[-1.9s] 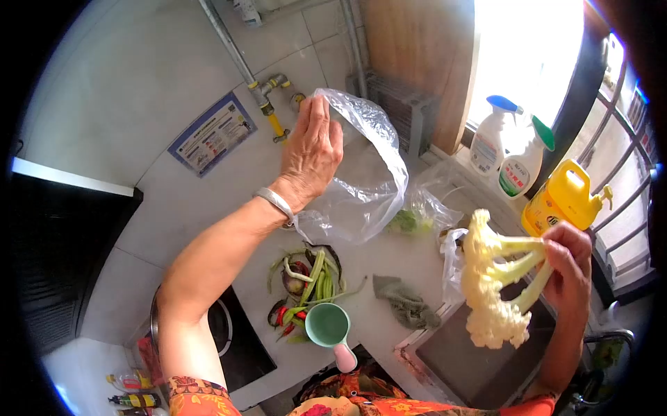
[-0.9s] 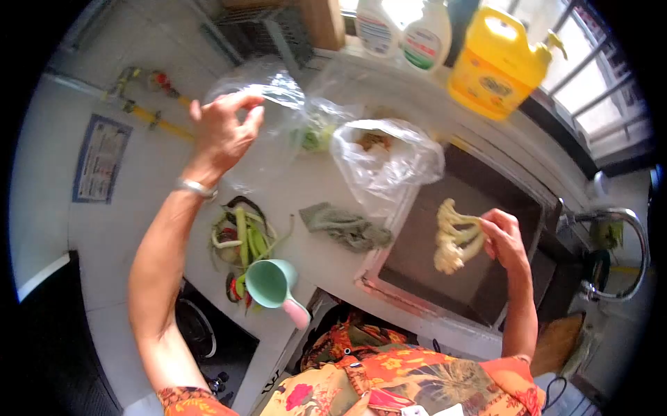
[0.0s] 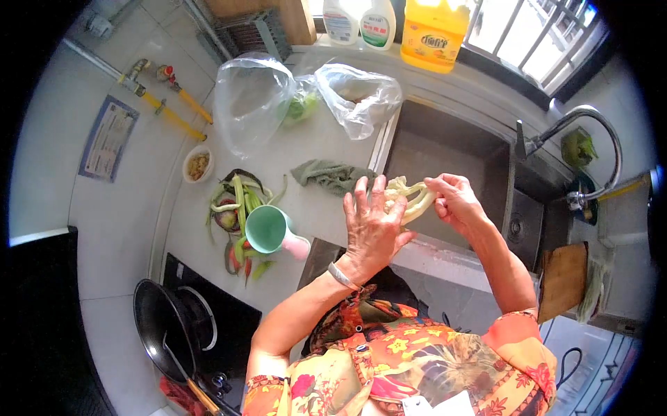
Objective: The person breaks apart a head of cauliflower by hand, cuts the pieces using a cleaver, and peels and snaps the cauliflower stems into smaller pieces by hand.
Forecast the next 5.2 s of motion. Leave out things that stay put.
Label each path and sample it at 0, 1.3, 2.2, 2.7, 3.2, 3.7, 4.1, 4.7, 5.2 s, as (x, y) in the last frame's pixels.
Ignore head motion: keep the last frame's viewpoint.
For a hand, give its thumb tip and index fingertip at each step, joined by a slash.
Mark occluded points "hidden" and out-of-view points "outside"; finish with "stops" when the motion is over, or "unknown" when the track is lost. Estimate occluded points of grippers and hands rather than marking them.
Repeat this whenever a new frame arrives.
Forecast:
cauliflower: (407, 200) (494, 219) (495, 207) (491, 213) (485, 214) (476, 214) (470, 212) (466, 213) (474, 196)
left hand: (410, 236)/(405, 199) (483, 204)/(482, 208) (485, 196)/(475, 203) (481, 205)/(472, 206) (478, 194)/(462, 206) (461, 199)/(452, 209) (459, 200)/(448, 204) (454, 202)/(447, 205) (469, 186)/(468, 166)
right hand: (428, 178)/(433, 189) (489, 196)/(490, 191) (494, 191)/(490, 188) (488, 196)/(487, 190) (476, 196)/(477, 190) (470, 193)/(471, 190) (465, 191)/(470, 191) (465, 192)/(471, 192) (477, 185)/(484, 185)

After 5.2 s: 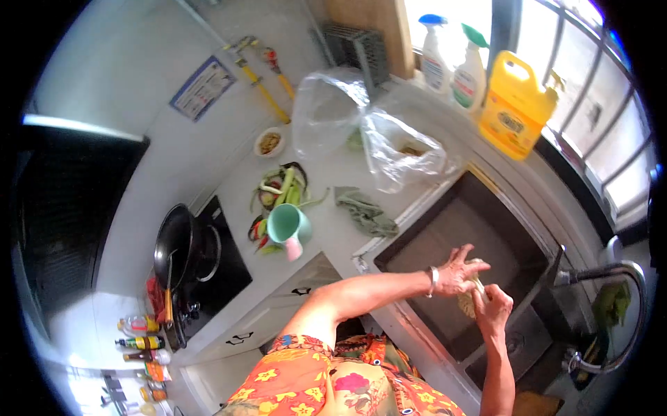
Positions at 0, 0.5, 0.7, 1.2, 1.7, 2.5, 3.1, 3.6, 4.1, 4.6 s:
cauliflower: (470, 297) (443, 278) (435, 277) (408, 277) (405, 275) (447, 275) (451, 262) (456, 281) (457, 297) (363, 367)
left hand: (472, 286)/(485, 266) (445, 275)/(448, 290) (438, 277)/(444, 289) (416, 283)/(418, 285) (403, 277)/(411, 270) (439, 269)/(439, 265) (441, 262)/(448, 268) (444, 282)/(453, 286) (442, 299)/(454, 299) (336, 360)/(352, 356)
right hand: (477, 290)/(486, 293) (447, 292)/(454, 291) (439, 297)/(441, 292) (400, 312)/(404, 295) (382, 295)/(394, 275) (448, 337)/(459, 321) (480, 394)/(498, 388) outside unknown

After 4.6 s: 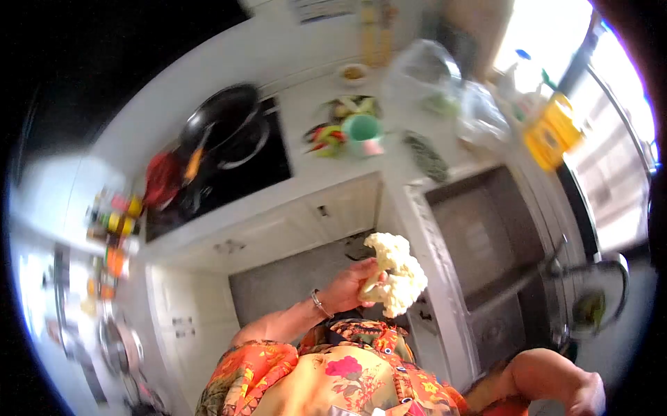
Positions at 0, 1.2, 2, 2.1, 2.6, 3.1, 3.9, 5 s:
cauliflower: (393, 276) (259, 386) (202, 414) (193, 404) (164, 377) (164, 395) outside hidden
left hand: (371, 261)/(385, 263) (254, 401)/(255, 388) outside outside/(199, 410) (169, 394)/(169, 385) (170, 408)/(167, 400) outside unknown

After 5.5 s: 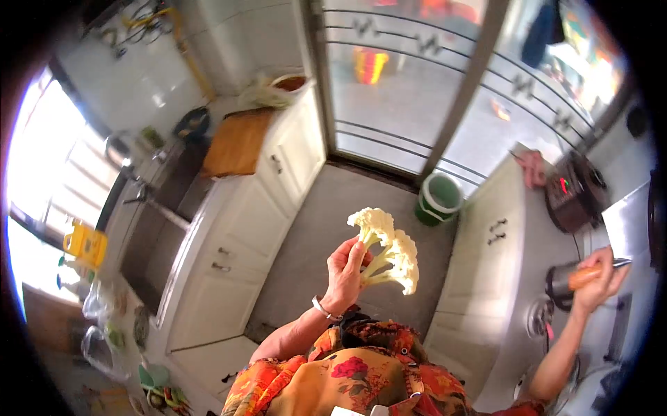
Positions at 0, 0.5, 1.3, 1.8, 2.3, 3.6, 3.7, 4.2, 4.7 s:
cauliflower: (387, 251) (206, 241) (155, 224) (134, 240) (132, 248) (144, 248) (144, 248) (143, 246) (136, 246)
cleaver with wooden handle: (623, 234) (340, 124) (197, 258) (170, 264) (167, 269) (181, 264) (181, 265) (176, 263) (176, 268)
left hand: (358, 241)/(368, 240) (236, 279)/(245, 274) (149, 236)/(155, 237) (130, 249)/(136, 251) (127, 256)/(134, 255) (141, 253)/(146, 256) (142, 253)/(146, 256) (138, 254)/(145, 258) (135, 254)/(139, 255)
right hand: (611, 256)/(610, 250) (368, 194)/(376, 210) (184, 208)/(163, 209) (151, 232)/(137, 232) (149, 237)/(132, 238) (160, 241)/(148, 238) (161, 241)/(148, 239) (162, 232)/(150, 235) (161, 236)/(149, 238)

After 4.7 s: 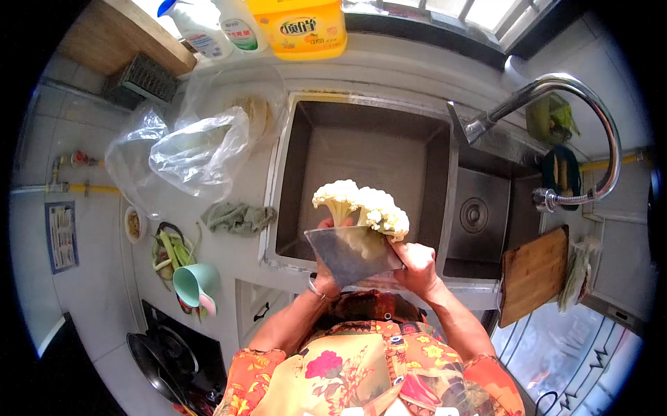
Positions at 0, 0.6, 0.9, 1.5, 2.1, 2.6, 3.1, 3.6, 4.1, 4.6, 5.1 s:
cauliflower: (362, 208) (354, 201) (352, 202) (347, 199) (360, 203) (367, 185) (344, 195) (368, 190) (378, 193) (378, 193) (346, 229)
cleaver with wooden handle: (356, 254) (363, 226) (361, 224) (385, 217) (403, 172) (322, 213) (412, 154) (358, 236) (351, 250) (358, 244) (392, 177)
left hand: (348, 225)/(348, 219) (337, 210)/(344, 210) (334, 207)/(343, 213) (327, 204)/(346, 215) (347, 210)/(359, 216) (359, 235)/(362, 228) (332, 204)/(342, 210) (346, 209)/(354, 206) (358, 211)/(367, 206) (359, 218)/(363, 210) (336, 208)/(346, 208)
right hand: (403, 259)/(391, 238) (410, 243)/(398, 229) (408, 244)/(397, 231) (403, 249)/(395, 234) (380, 229)/(391, 196) (394, 230)/(396, 192) (408, 219)/(424, 189) (408, 239)/(405, 219) (413, 243)/(397, 220) (407, 240)/(395, 218) (405, 223)/(403, 218)

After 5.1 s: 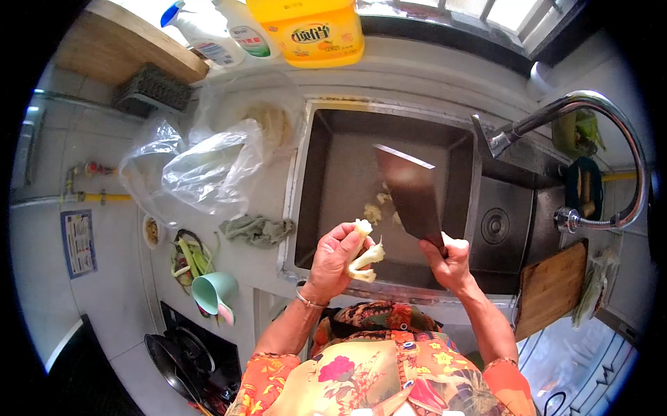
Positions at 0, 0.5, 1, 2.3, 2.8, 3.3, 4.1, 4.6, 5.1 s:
cauliflower: (364, 253) (329, 258) (338, 268) (394, 298) (396, 292) (362, 287) (277, 270) (305, 267) (283, 255)
cleaver with wooden handle: (413, 196) (450, 211) (444, 282) (446, 276) (461, 279) stops
cauliflower stem piece: hidden hidden hidden hidden hidden hidden (345, 279) (335, 266) (379, 247)
left hand: (354, 232)/(365, 231) (329, 248)/(352, 238) (338, 254)/(355, 252) (389, 289)/(407, 283) (377, 278)/(383, 271) (355, 276)/(356, 269) (263, 247)/(277, 255) (314, 251)/(321, 253) (274, 245)/(287, 245)
right hand: (425, 245)/(423, 239) (444, 275)/(450, 260) (462, 322)/(477, 303) (475, 315)/(481, 298) (419, 325)/(432, 291) (367, 279)/(367, 280) (342, 271)/(342, 272) (329, 260)/(338, 259) (408, 227)/(396, 236)

